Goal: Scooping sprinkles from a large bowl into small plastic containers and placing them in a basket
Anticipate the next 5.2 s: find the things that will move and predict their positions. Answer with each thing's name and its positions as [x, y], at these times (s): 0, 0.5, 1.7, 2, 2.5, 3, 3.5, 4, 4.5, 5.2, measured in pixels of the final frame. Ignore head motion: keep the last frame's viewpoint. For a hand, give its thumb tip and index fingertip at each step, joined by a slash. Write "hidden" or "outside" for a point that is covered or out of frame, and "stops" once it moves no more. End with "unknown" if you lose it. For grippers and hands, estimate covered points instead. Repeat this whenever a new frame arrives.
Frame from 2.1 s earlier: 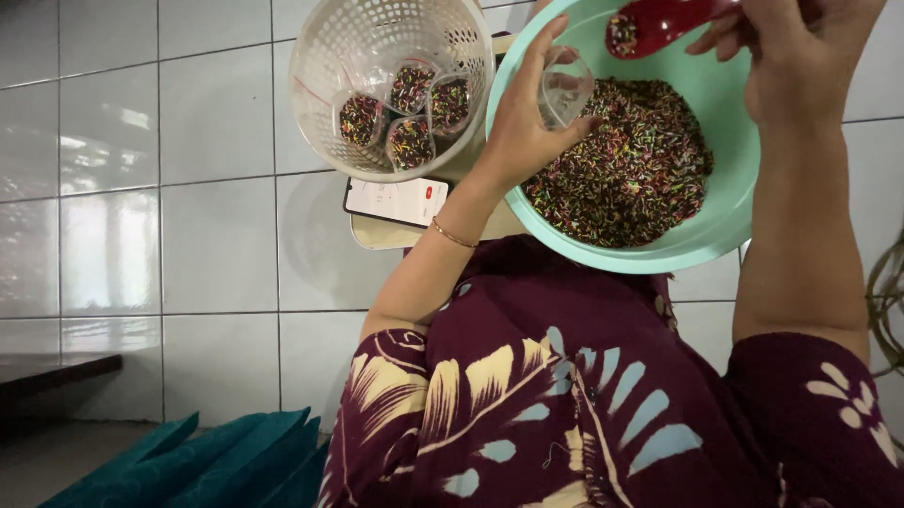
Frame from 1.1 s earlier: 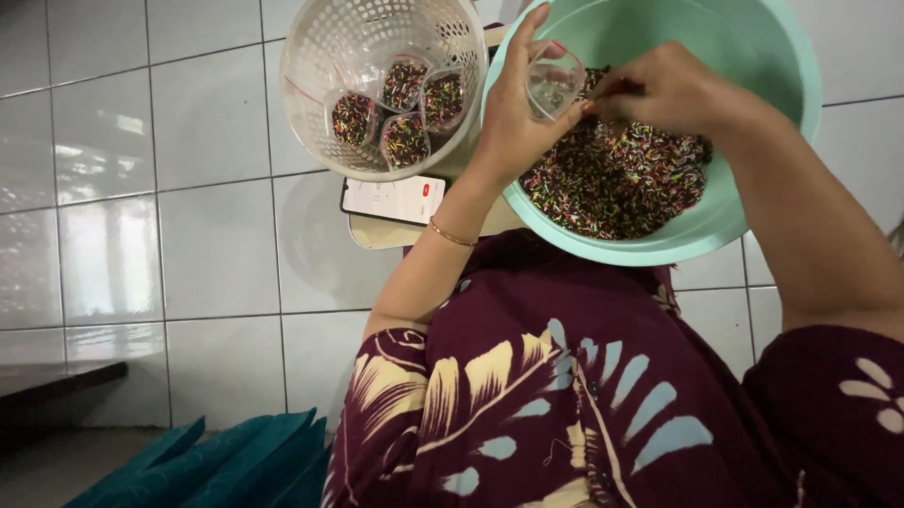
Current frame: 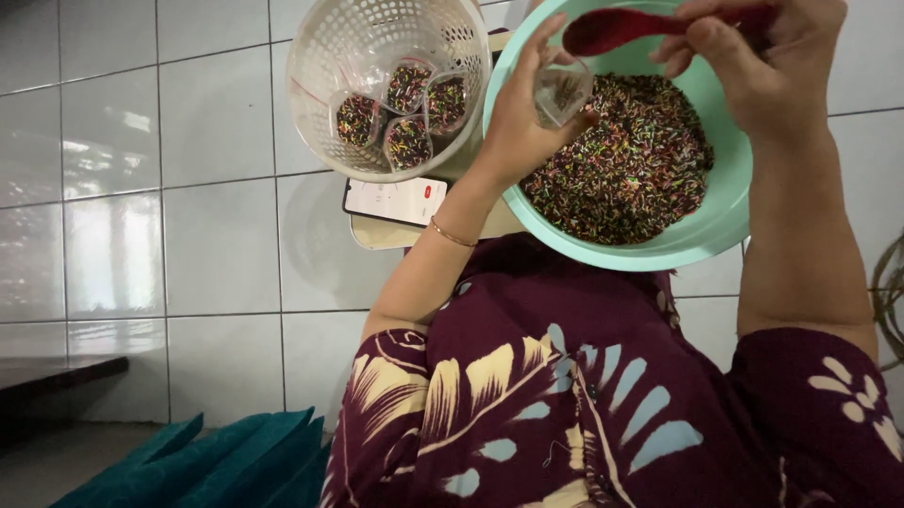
red plastic spoon: [647, 25] [619, 86] [658, 25] [663, 35] [611, 86] [637, 72] [667, 17] [640, 74] [628, 81] [678, 23]
left hand: [605, 115]/[560, 19] [594, 106]/[551, 19] [605, 116]/[562, 21] [587, 103]/[540, 13] [592, 98]/[542, 13] [591, 102]/[546, 17] [601, 114]/[557, 22] [588, 107]/[546, 16] [591, 104]/[550, 17] [597, 116]/[561, 25]
right hand: [691, 17]/[682, 15] [613, 88]/[607, 82] [705, 6]/[698, 13] [707, 10]/[693, 20] [598, 89]/[598, 87] [653, 42]/[648, 52] outside/[723, 8] [640, 57]/[639, 56] [608, 90]/[615, 102] outside/[740, 8]

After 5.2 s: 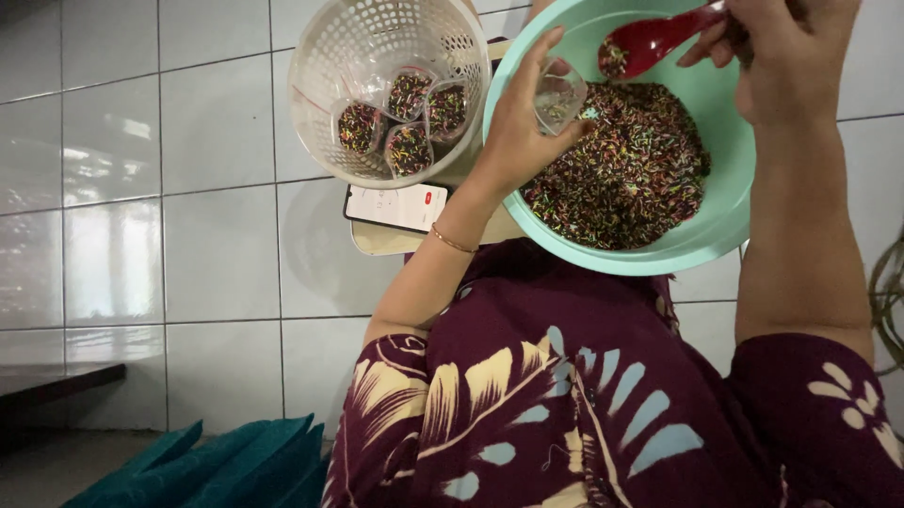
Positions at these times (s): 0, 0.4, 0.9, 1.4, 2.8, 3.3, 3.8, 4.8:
red plastic spoon: [672, 31] [660, 40] [611, 105] [640, 78] hidden hidden hidden hidden
small clear plastic pouch: [558, 97] [551, 91] [551, 90] [553, 92] [625, 101] [630, 129] [621, 139] [667, 159]
left hand: [594, 122]/[558, 33] [590, 115]/[542, 26] [587, 111]/[546, 26] [589, 115]/[545, 26] [492, 264]/[461, 254] unknown
right hand: outside/[732, 17] [697, 6]/[687, 25] [591, 117]/[597, 127] [660, 51]/[653, 59] [651, 139]/[625, 123] [639, 168]/[636, 154] [627, 182]/[625, 165] [676, 201]/[683, 177]

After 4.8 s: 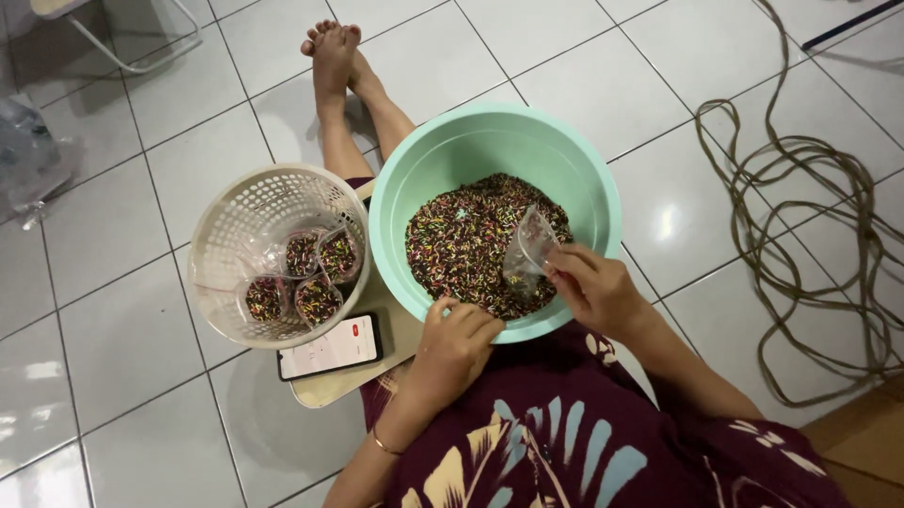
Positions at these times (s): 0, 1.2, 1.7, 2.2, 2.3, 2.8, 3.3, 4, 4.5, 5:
red plastic spoon: hidden [492, 245] [518, 237] [528, 207] [518, 206] [492, 227] [502, 263] [514, 206] [522, 218] [538, 238]
small clear plastic pouch: [530, 248] [434, 244] stops
left hand: [491, 332]/[502, 327] [481, 265]/[418, 195] [463, 256]/[409, 197] [485, 268]/[422, 199] [487, 270]/[425, 198] [474, 257]/[414, 198] stops
right hand: [552, 276]/[547, 257] [489, 247]/[486, 250] [519, 223]/[512, 231] [542, 182]/[532, 191] [529, 188]/[517, 191] [504, 228]/[494, 221] [495, 271]/[494, 274] [533, 188]/[520, 191] [520, 214]/[515, 211] [543, 223]/[536, 228]

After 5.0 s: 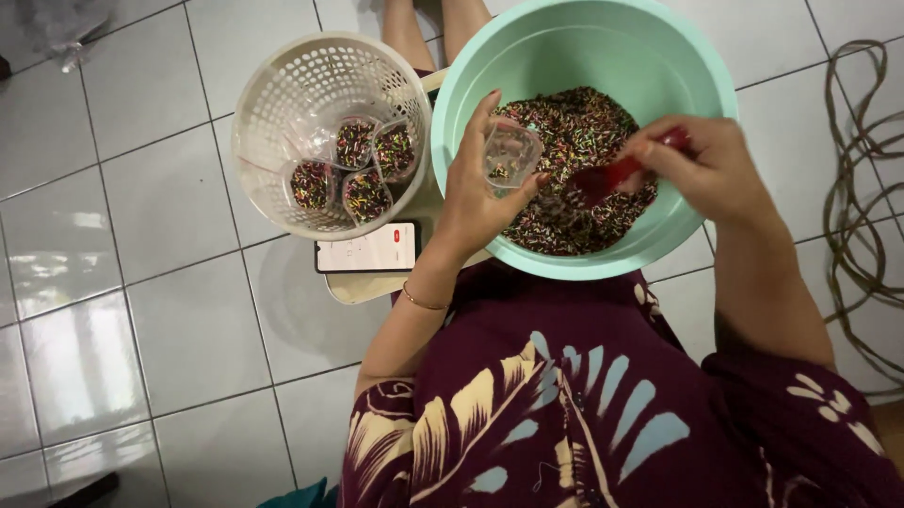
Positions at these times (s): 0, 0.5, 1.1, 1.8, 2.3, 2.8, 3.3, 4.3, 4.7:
red plastic spoon: [626, 167] [591, 124] [600, 164] [610, 121] [574, 194] [589, 119] [611, 125] [575, 136] [602, 102]
right hand: [637, 149]/[626, 154] [621, 120]/[609, 113] [604, 154]/[595, 154] [640, 119]/[628, 118] [571, 197]/[568, 205] [591, 116]/[585, 108] [628, 100]/[621, 109] [575, 121]/[571, 124] [626, 66]/[618, 79]

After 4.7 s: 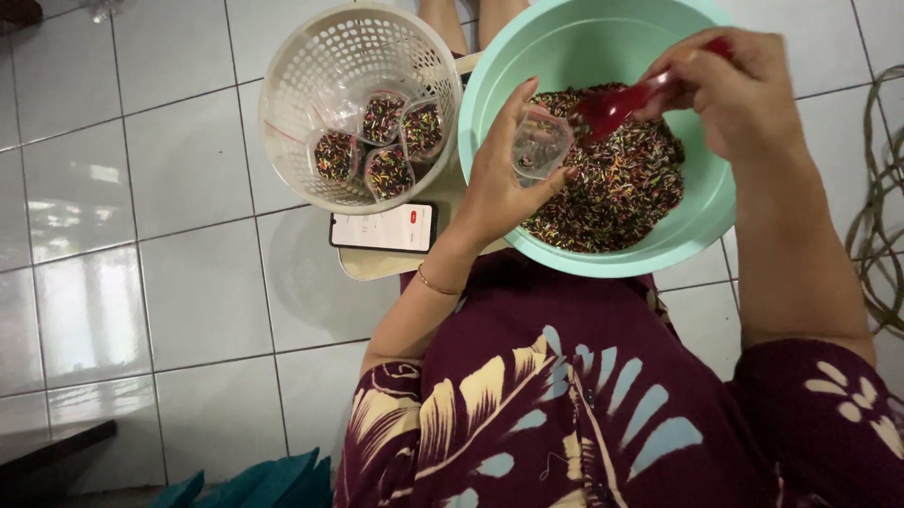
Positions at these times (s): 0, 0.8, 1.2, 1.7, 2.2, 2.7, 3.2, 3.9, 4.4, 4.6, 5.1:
red plastic spoon: [640, 96] [589, 107] [602, 90] [626, 68] [590, 95] [598, 94] [633, 48] [597, 93] [584, 110] [581, 108] [601, 83]
left hand: [571, 168]/[532, 83] [572, 159]/[531, 76] [567, 162]/[528, 78] [569, 160]/[522, 76] [562, 156]/[511, 74] [564, 156]/[518, 74] stops
right hand: [669, 60]/[660, 73] [580, 98]/[577, 102] [611, 58]/[604, 71] [655, 34]/[640, 46] [591, 83]/[584, 87] [606, 61]/[599, 75] [668, 9]/[651, 28] [594, 79]/[595, 79] [577, 98]/[578, 101] [575, 98]/[574, 110] [614, 43]/[603, 67]

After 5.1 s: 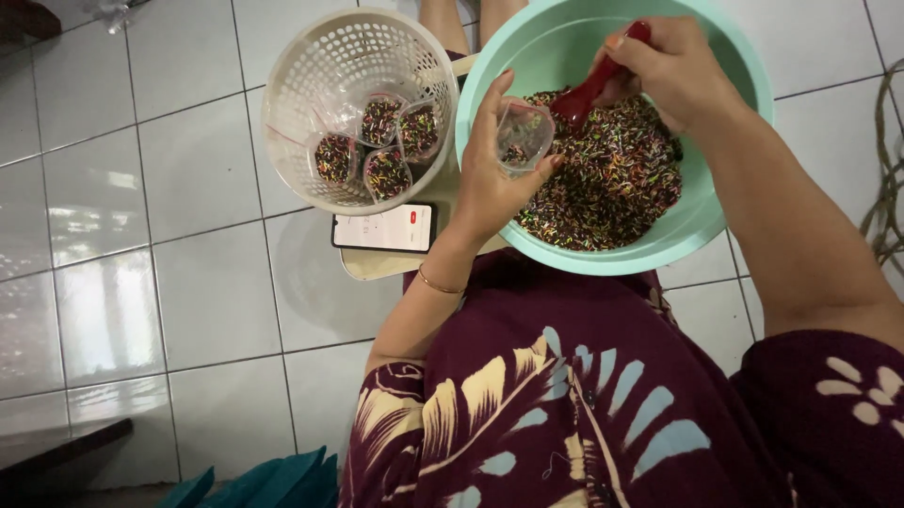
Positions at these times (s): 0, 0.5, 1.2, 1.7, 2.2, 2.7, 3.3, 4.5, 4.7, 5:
red plastic spoon: [596, 82] [615, 55] [583, 98] [583, 102] [608, 57] [604, 57] [573, 109] [604, 54] [587, 92] [590, 109]
right hand: [607, 41]/[597, 66] [645, 22]/[632, 33] [591, 91]/[577, 90] [579, 80]/[576, 91] [633, 17]/[622, 36] [640, 31]/[625, 34] [559, 108]/[559, 113] [642, 27]/[623, 34] [592, 86]/[583, 83] [588, 96]/[584, 96]

